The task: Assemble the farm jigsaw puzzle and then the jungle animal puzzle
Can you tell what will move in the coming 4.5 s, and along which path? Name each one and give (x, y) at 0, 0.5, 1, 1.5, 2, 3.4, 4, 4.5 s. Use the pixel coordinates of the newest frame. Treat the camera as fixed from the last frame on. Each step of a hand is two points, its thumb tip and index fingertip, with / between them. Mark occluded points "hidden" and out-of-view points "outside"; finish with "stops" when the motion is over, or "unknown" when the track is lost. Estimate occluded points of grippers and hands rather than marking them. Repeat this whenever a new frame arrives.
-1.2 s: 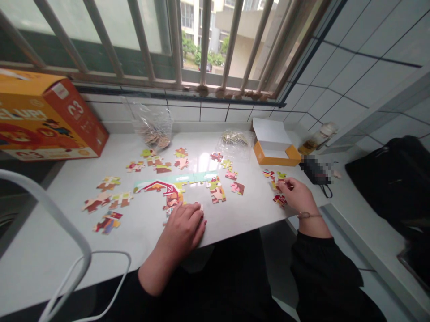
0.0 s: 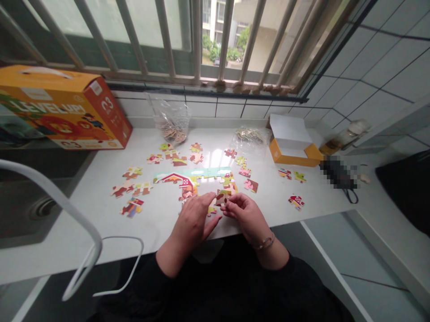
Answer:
cow-patch puzzle piece with green edge: (223, 199) (219, 206) (217, 207) (219, 201) (228, 192) stops
pink and brown cow-leg puzzle piece: (230, 190) (230, 190) (230, 190) (230, 190) hidden (244, 200) (241, 216) (232, 202)
left hand: (217, 214)/(217, 196) (210, 211)/(217, 194) (217, 215)/(218, 196) (213, 208)/(215, 201) (227, 199)/(229, 190) (231, 207)/(231, 193) (224, 202)/(229, 194) (225, 205)/(231, 200)
right hand: (225, 202)/(230, 202) (225, 202)/(227, 206) (222, 203)/(225, 208) (230, 206)/(223, 198) (236, 203)/(233, 192) (245, 211)/(242, 200) (251, 226)/(239, 221) (237, 211)/(230, 209)

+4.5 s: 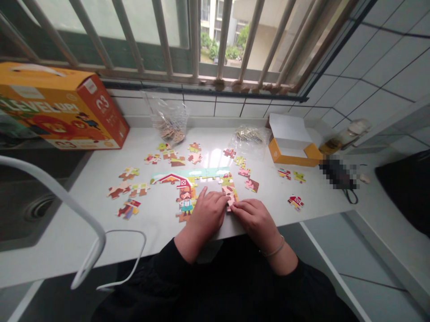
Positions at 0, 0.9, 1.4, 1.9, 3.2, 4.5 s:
yellow-green puzzle piece with cream animal: hidden (207, 207) (207, 207) (207, 207) (274, 192) (274, 193)
left hand: (224, 206)/(230, 201) (236, 230)/(248, 216) outside unknown
right hand: (236, 212)/(229, 210) (240, 215)/(230, 210) (255, 192)/(252, 185) (225, 210)/(222, 201) (276, 197)/(279, 195) (260, 196)/(259, 196)

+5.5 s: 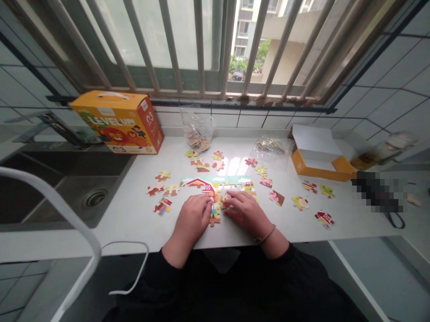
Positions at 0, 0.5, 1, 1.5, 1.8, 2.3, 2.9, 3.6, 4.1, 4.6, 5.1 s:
red and purple puzzle piece: (163, 207) (163, 207) (163, 207) (161, 206) (160, 206) (169, 208) (182, 209) stops
brown and pink cow-body puzzle piece: (155, 191) (155, 191) (155, 191) (155, 191) (155, 191) (155, 191) (157, 190) (184, 193) (229, 204) (235, 200) (234, 200)
left hand: (211, 203)/(213, 202) (219, 212)/(223, 204) (218, 212)/(223, 205) (184, 203)/(181, 194) (163, 208)/(155, 205) (171, 206)/(162, 213) (158, 193)/(156, 181) (182, 192)/(175, 197) (229, 203)/(219, 209) (228, 213)/(231, 205) (229, 214)/(232, 203)
right hand: (227, 209)/(225, 205) (224, 211)/(222, 205) (226, 210)/(222, 206) (227, 209)/(223, 206) (227, 208)/(223, 206) (228, 208)/(223, 206) (228, 208)/(223, 206) (240, 200)/(235, 197) (239, 209)/(235, 202) (246, 205)/(239, 200) (245, 206)/(240, 202)

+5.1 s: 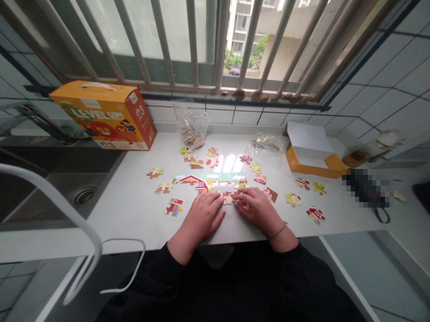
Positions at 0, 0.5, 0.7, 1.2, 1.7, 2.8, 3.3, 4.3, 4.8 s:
left hand: (222, 212)/(226, 201) (222, 211)/(226, 201) (222, 211)/(226, 201) (222, 211)/(227, 202) (223, 211)/(227, 202) (223, 212)/(226, 202) (222, 210)/(222, 198) (174, 192)/(172, 185) (168, 190)/(164, 187)
right hand: (238, 204)/(233, 199) (238, 204)/(232, 199) (239, 203)/(232, 198) (244, 199)/(240, 201) (241, 198)/(241, 201) (238, 208)/(234, 207) (238, 207)/(234, 202) (238, 205)/(236, 204) (314, 190)/(308, 183)

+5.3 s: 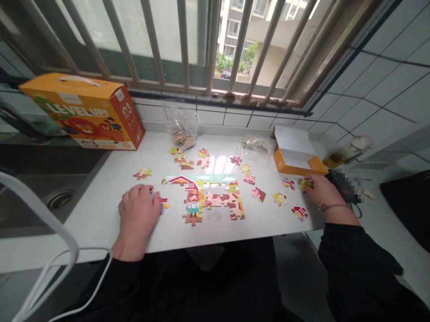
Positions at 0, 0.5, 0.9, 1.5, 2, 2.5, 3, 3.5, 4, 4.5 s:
red and purple puzzle piece: (164, 205) (164, 205) (164, 205) (164, 205) (164, 205) (164, 205) (164, 205) (157, 209) (154, 209) (166, 200)
lime green puzzle piece: (306, 184) (225, 185) stops
left hand: (156, 193)/(153, 189) (199, 194)/(203, 192) (215, 205)/(219, 197) (220, 210)/(223, 197) (219, 210)/(222, 197) (220, 210)/(223, 197) (203, 200)/(206, 194) (159, 213)/(158, 200) (162, 208)/(156, 209) (165, 201)/(157, 200)
right hand: (302, 184)/(304, 183) (227, 183)/(225, 177) (224, 186)/(221, 186) (225, 183)/(224, 185) (223, 184)/(223, 185) (224, 184)/(223, 184) (230, 178)/(230, 179) (237, 175)/(238, 175) (247, 210)/(247, 210) (244, 221)/(242, 222)

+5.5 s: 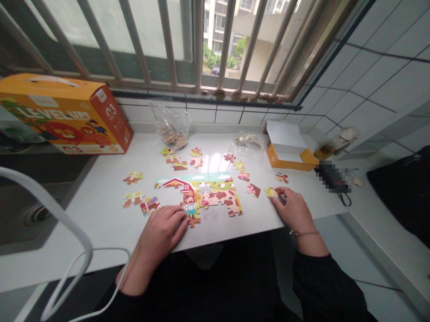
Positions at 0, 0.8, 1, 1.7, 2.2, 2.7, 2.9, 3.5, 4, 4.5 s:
red striped puzzle piece: (282, 177) (284, 180) (267, 198) (259, 205) hidden hidden hidden hidden hidden (264, 204)
yellow-green patterned puzzle piece: (240, 165) (240, 165) (240, 165) (240, 165) (240, 165) (240, 165) (240, 165) (237, 165) (238, 166) (208, 183)
left hand: (187, 221)/(187, 219) (192, 229)/(198, 224) (191, 228)/(199, 224) (152, 206)/(153, 200) (165, 171)/(166, 165) (174, 173)/(176, 168) (172, 171)/(175, 169) (178, 172)/(180, 170) stops
right hand: (274, 196)/(277, 190) (286, 187)/(289, 179) (274, 205)/(273, 196) (256, 214)/(256, 214) (251, 214)/(249, 215) (250, 210)/(248, 210) (251, 193)/(248, 190) (236, 169)/(240, 165) (236, 171)/(235, 163) (205, 181)/(206, 174)

